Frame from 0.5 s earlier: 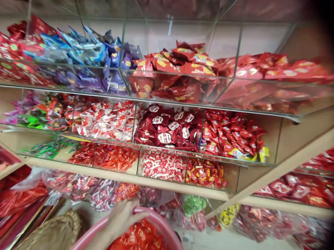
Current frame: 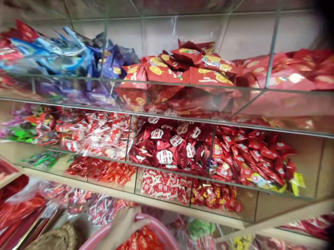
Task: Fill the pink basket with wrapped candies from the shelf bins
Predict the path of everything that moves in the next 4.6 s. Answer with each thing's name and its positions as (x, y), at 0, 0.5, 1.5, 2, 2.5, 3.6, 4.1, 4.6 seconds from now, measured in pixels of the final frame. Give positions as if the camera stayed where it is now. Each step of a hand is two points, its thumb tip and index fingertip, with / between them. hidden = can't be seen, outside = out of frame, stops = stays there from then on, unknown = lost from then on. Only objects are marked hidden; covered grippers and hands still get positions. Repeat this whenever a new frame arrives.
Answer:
pink plastic basket: (133, 240) outside outside outside outside outside outside outside
pile of orange-red wrapped candies: (142, 241) outside outside outside outside outside outside outside
left hand: (148, 218)/(136, 224) (156, 222)/(145, 226) outside (113, 245)/outside (117, 236)/outside (116, 240)/outside (116, 243)/outside outside/(117, 247)

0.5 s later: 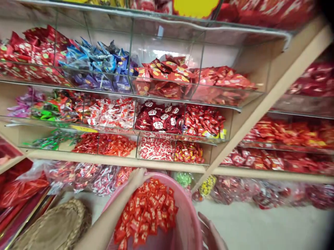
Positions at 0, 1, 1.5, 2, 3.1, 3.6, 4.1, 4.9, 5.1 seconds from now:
pink plastic basket: (152, 219) (158, 215) (160, 211) (159, 211) (160, 216) (159, 217) (158, 217) (158, 216) (155, 215)
pile of orange-red wrapped candies: (147, 210) (141, 216) (143, 214) (141, 213) (135, 217) (137, 218) stops
left hand: (153, 172)/(145, 178) (122, 195)/(122, 203) (125, 189)/(125, 198) (126, 185)/(125, 195) (126, 186)/(126, 196) (127, 187)/(125, 197) (127, 206)/(127, 191) (131, 181)/(131, 189) (129, 183)/(129, 191)

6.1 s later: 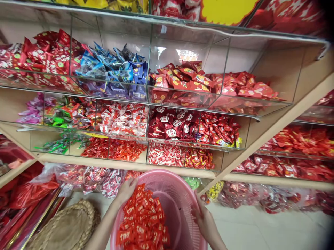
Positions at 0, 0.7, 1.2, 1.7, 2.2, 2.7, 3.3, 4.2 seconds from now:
pink plastic basket: (159, 215) (160, 209) (161, 208) (163, 209) (167, 212) (167, 211) (165, 209) (160, 201)
pile of orange-red wrapped candies: (143, 221) (142, 215) (148, 214) (149, 214) (150, 217) (150, 217) (150, 213) (149, 207)
few red-and-white wrapped candies: hidden hidden (174, 158) (174, 157) (165, 190) (162, 192) (165, 194) (164, 194)
right hand: (194, 207)/(194, 193) (165, 155)/(171, 150) (167, 157)/(171, 154) (173, 156)/(172, 153) (162, 186)/(164, 187) (167, 186)/(166, 188) (167, 161)/(165, 158) (159, 152)/(166, 146)

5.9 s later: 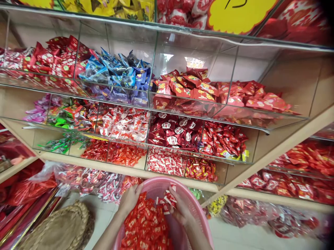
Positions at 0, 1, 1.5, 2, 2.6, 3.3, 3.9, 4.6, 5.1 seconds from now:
pink plastic basket: (164, 221) (163, 224) (164, 224) (165, 225) stops
pile of orange-red wrapped candies: (145, 225) (146, 228) (147, 228) (147, 228) stops
handful of red-and-white wrapped candies: (170, 199) (167, 207) (165, 202) (168, 201) (167, 202) (166, 200) stops
right hand: (169, 189)/(164, 190) (162, 196)/(162, 203) (164, 194)/(164, 199) (171, 193)/(171, 194) (169, 196)/(171, 198) (167, 195)/(168, 198) unknown

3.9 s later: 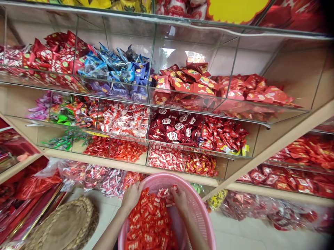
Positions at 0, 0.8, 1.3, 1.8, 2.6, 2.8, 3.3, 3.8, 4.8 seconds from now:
pink plastic basket: (166, 218) (167, 220) (167, 219) (167, 219) (169, 220) (168, 220) (158, 221) (153, 212) (156, 213)
pile of orange-red wrapped candies: (149, 222) (149, 223) (149, 223) (149, 223) (151, 224) (151, 224) (142, 223) (140, 216) (143, 218)
handful of red-and-white wrapped candies: (166, 195) (165, 196) (164, 194) (167, 195) (161, 195) (163, 195) (157, 198) stops
left hand: (144, 181)/(142, 189) (144, 181)/(142, 190) (144, 181)/(142, 190) (144, 181)/(142, 190) (143, 185)/(140, 186) (143, 186)/(142, 188) (141, 182)/(139, 188) (143, 166)/(144, 169) (153, 177)/(147, 182)

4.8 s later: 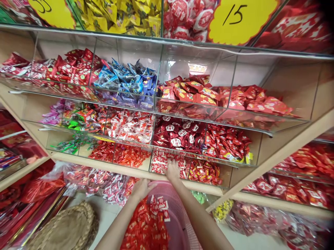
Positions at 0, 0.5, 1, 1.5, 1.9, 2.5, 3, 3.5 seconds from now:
pink plastic basket: (159, 222) (157, 223) (161, 223) (164, 228) stops
pile of orange-red wrapped candies: (145, 226) (140, 229) (141, 230) (143, 234) (143, 238) stops
handful of red-and-white wrapped candies: (160, 206) (155, 207) (156, 207) (157, 206) (154, 204) stops
handful of red-and-white wrapped candies: (172, 162) (170, 165) (176, 161) (170, 180) (163, 201) (161, 204) (164, 205) (164, 206)
left hand: (156, 183)/(150, 189) (148, 184)/(142, 192) stops
right hand: (164, 168)/(167, 159) (165, 165)/(167, 159) (171, 153)/(173, 152) unknown

